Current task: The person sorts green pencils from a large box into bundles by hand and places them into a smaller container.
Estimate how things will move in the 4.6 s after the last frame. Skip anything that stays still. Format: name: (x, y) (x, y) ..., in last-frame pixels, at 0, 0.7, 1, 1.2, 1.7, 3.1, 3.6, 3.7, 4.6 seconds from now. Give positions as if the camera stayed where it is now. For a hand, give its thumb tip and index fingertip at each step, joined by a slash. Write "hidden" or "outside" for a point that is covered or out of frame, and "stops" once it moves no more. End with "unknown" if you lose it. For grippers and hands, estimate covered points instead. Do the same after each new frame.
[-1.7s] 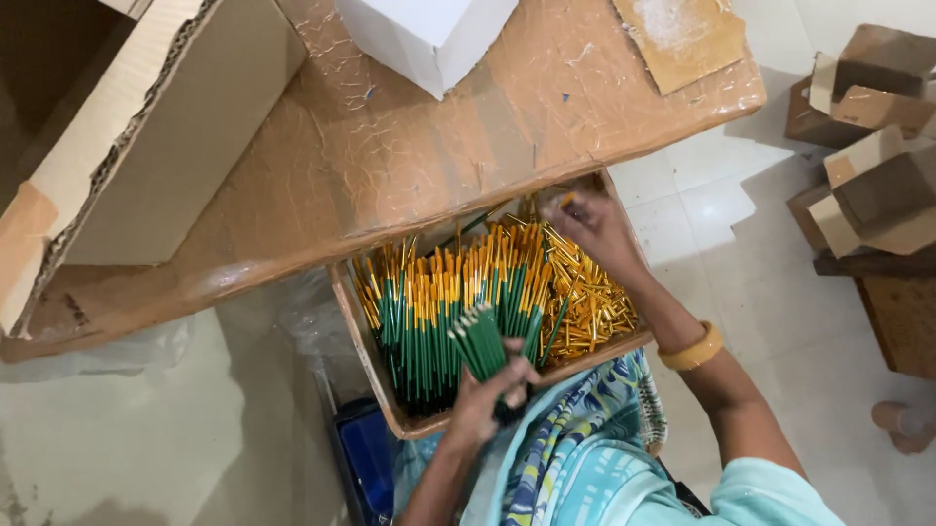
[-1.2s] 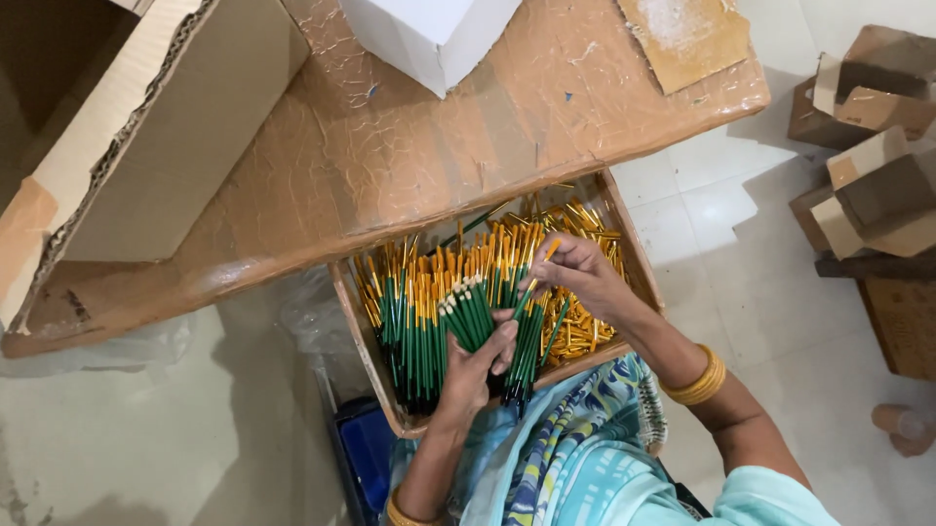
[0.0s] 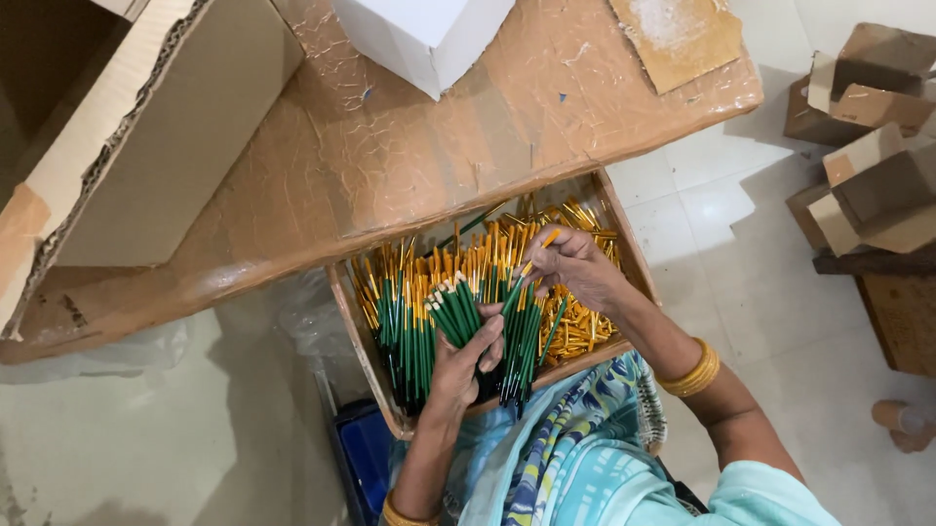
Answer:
bundle of green brush handles: (459, 319) (448, 326) (453, 319) (458, 320) (468, 323) (461, 321) (487, 343) (453, 337) (467, 317)
gold brush tip: hidden hidden hidden (558, 219) (544, 259) hidden hidden hidden hidden
gold brush tip: hidden hidden hidden hidden hidden (552, 243) (525, 287) hidden hidden
left hand: (495, 322)/(496, 309) (477, 330)/(473, 310) (483, 323)/(486, 319) (492, 325)/(492, 304) (505, 325)/(509, 310) (502, 320)/(502, 307) (483, 343)/(492, 319) (469, 336)/(467, 318) (499, 320)/(507, 303)
right hand: (540, 250)/(535, 257) (574, 226)/(565, 199) (572, 213)/(562, 194) (551, 227)/(548, 220) (540, 260)/(538, 263) (551, 243)/(547, 252) (539, 269)/(538, 277) (550, 233)/(550, 237) (550, 244)/(543, 251)

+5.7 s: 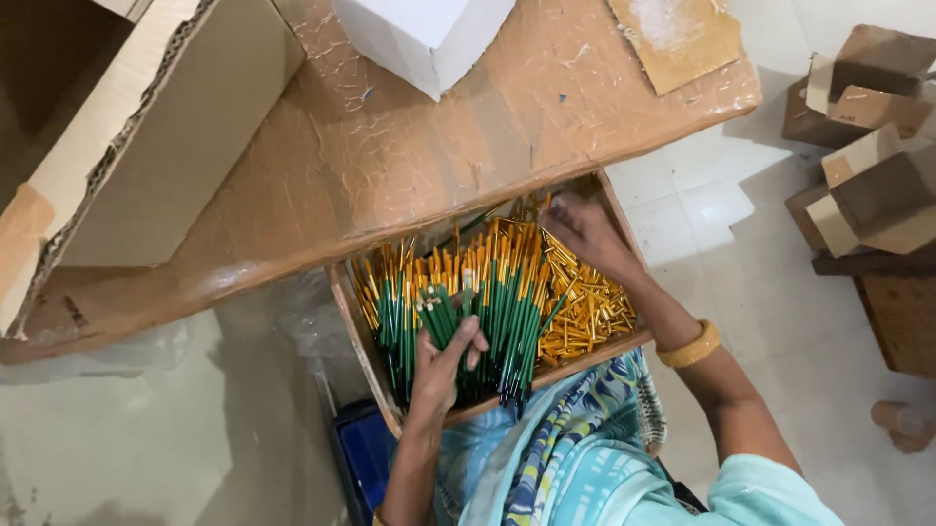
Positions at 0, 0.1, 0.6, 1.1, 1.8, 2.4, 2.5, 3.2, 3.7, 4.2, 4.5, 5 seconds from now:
bundle of green brush handles: (445, 321) (447, 320) (459, 327) (435, 354) (419, 352) (444, 323) (447, 322) (481, 327) (445, 320) (453, 314) (455, 316) (434, 358)
gold brush tip: (547, 205) (540, 221) (529, 258) hidden hidden hidden hidden hidden hidden hidden hidden hidden
left hand: (471, 320)/(471, 296) (480, 323)/(478, 296) (498, 325)/(501, 310) (459, 347)/(458, 333) (438, 350)/(439, 333) (478, 320)/(472, 297) (485, 321)/(480, 298) (508, 323)/(508, 306) (467, 324)/(468, 306) (485, 319)/(493, 302) (491, 323)/(500, 306) (470, 325)/(472, 313)
right hand: (545, 225)/(543, 218) (533, 240)/(530, 239) (525, 265)/(524, 267) (572, 235)/(582, 237) (552, 205)/(553, 190) (552, 204)/(546, 185) (547, 207)/(542, 190) (539, 259)/(541, 262) (537, 198)/(534, 190) (541, 239)/(536, 235) (541, 247)/(540, 253) (515, 295)/(513, 260)

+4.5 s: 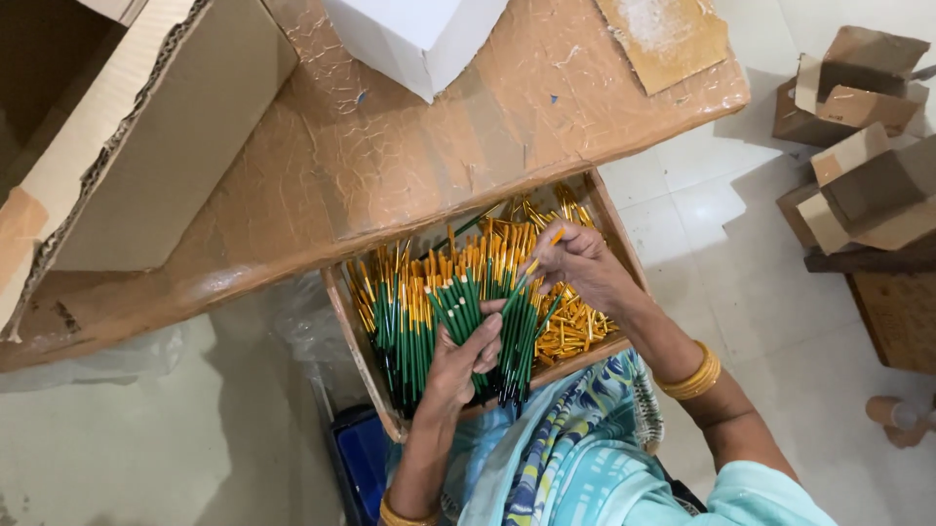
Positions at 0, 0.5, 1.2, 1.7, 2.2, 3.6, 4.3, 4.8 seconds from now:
bundle of green brush handles: (459, 314) (439, 354) (454, 312) (457, 317) (487, 328) (433, 358) (453, 330) (465, 346)
gold brush tip: hidden hidden hidden hidden hidden hidden (529, 252) (525, 282)
left hand: (495, 320)/(503, 304) (475, 322)/(476, 310) (478, 315)/(484, 300) (488, 323)/(498, 304) (488, 336)/(488, 305) (453, 359)/(448, 338) (480, 340)/(487, 320) (491, 346)/(496, 331)
right hand: (545, 246)/(543, 252) (519, 293)/(517, 258) (551, 228)/(553, 237) (548, 232)/(538, 237) (520, 266)/(513, 244) (567, 210)/(564, 203) (532, 245)/(526, 250) (522, 279)/(524, 284)

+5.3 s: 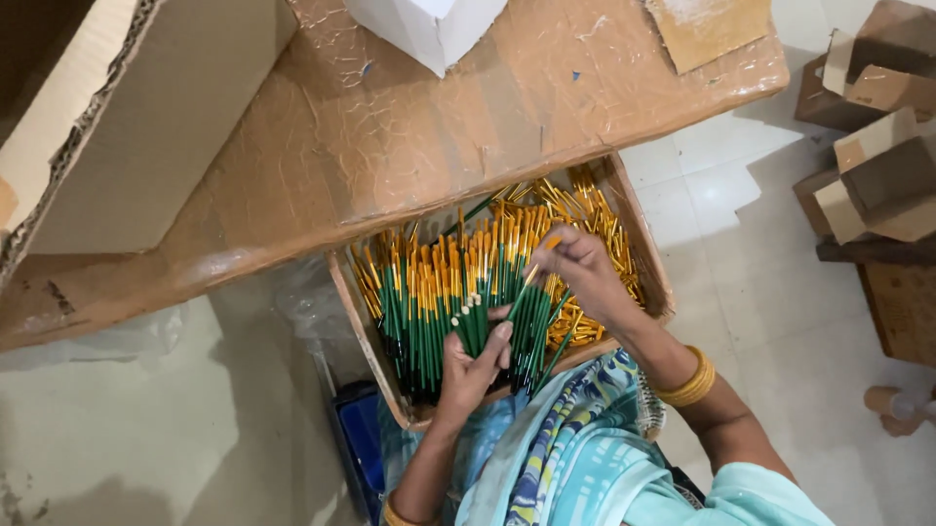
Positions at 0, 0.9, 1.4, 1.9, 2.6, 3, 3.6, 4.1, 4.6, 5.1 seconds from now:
bundle of green brush handles: (472, 327) (468, 329) (466, 324) (467, 327) (475, 331) (477, 333) (469, 324) (469, 311) (487, 339) (436, 345)
gold brush tip: (544, 254) hidden hidden (533, 266) (541, 264) (541, 272) (547, 277) (548, 259) (509, 282) hidden
left hand: (509, 331)/(510, 312) (501, 330)/(508, 312) (501, 327)/(510, 309) (504, 329)/(511, 310) (509, 333)/(517, 314) (510, 333)/(517, 312) (508, 338)/(518, 316) (505, 323)/(516, 305) (481, 343)/(487, 315) (457, 351)/(459, 336)
right hand: (541, 251)/(539, 259) (546, 294)/(535, 294) (537, 268)/(534, 255) (547, 247)/(533, 238) (545, 255)/(534, 242) (544, 261)/(540, 258) (544, 275)/(544, 275) (544, 264)/(545, 261) (517, 275)/(516, 288) (555, 202)/(556, 205)

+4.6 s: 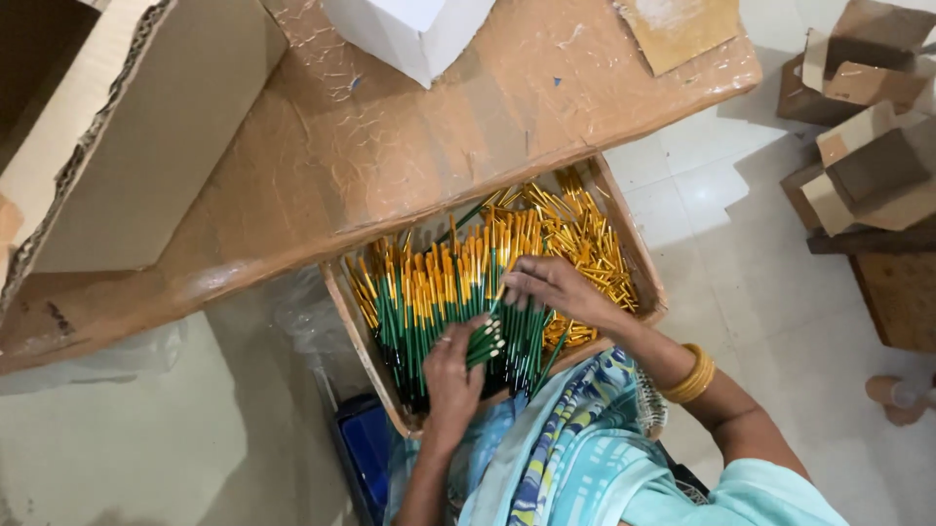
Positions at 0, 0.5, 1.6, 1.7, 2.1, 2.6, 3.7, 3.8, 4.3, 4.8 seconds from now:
bundle of green brush handles: (483, 343) (433, 351) (462, 325) (464, 325) (460, 324) (439, 355) (479, 337) (481, 345) (420, 370) (438, 321)
left hand: (477, 347)/(482, 319) (453, 357)/(456, 342) (500, 324)/(503, 306) (502, 325)/(503, 305) (498, 331)/(502, 316) (458, 350)/(458, 346) (498, 331)/(496, 319) (480, 350)/(486, 318) (440, 363)/(440, 347) (469, 330)/(478, 312)
right hand: (511, 279)/(511, 292) (548, 207)/(549, 209) (543, 238)/(537, 244) (541, 241)/(537, 247) (526, 271)/(527, 271) (541, 197)/(522, 199) (509, 278)/(509, 286) (508, 280)/(507, 291) (531, 189)/(527, 183) (518, 249)/(513, 259)

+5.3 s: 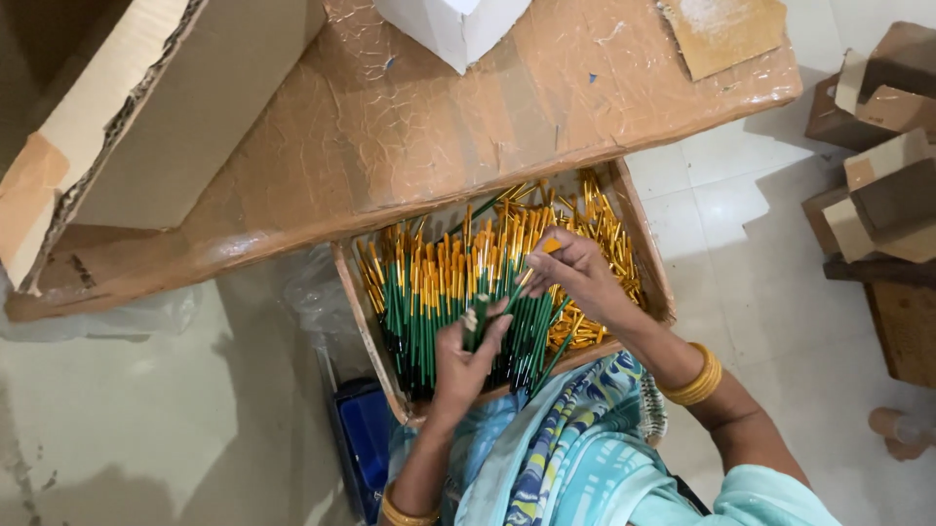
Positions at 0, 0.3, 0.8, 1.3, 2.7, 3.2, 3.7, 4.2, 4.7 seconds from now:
bundle of green brush handles: (475, 324) (490, 339) (440, 357) (467, 319) (461, 329) (464, 335) (438, 354) (452, 332) (468, 322)
gold brush tip: (541, 257) (514, 278) hidden hidden hidden hidden hidden hidden hidden
gold brush tip: hidden hidden hidden hidden hidden hidden hidden (567, 194) (537, 264)
left hand: (505, 325)/(507, 305) (481, 352)/(490, 313) (451, 354)/(454, 339) (493, 329)/(502, 309) (491, 332)/(501, 307) (502, 335)/(508, 318) (452, 348)/(461, 335) (471, 334)/(469, 305) (501, 326)/(508, 321)
right hand: (538, 253)/(536, 262) (539, 253)/(535, 259) (569, 194)/(570, 188) (540, 250)/(533, 256) (542, 259)/(535, 259) (531, 280)/(532, 278) (558, 203)/(566, 192) (555, 203)/(555, 203) (532, 267)/(532, 271)

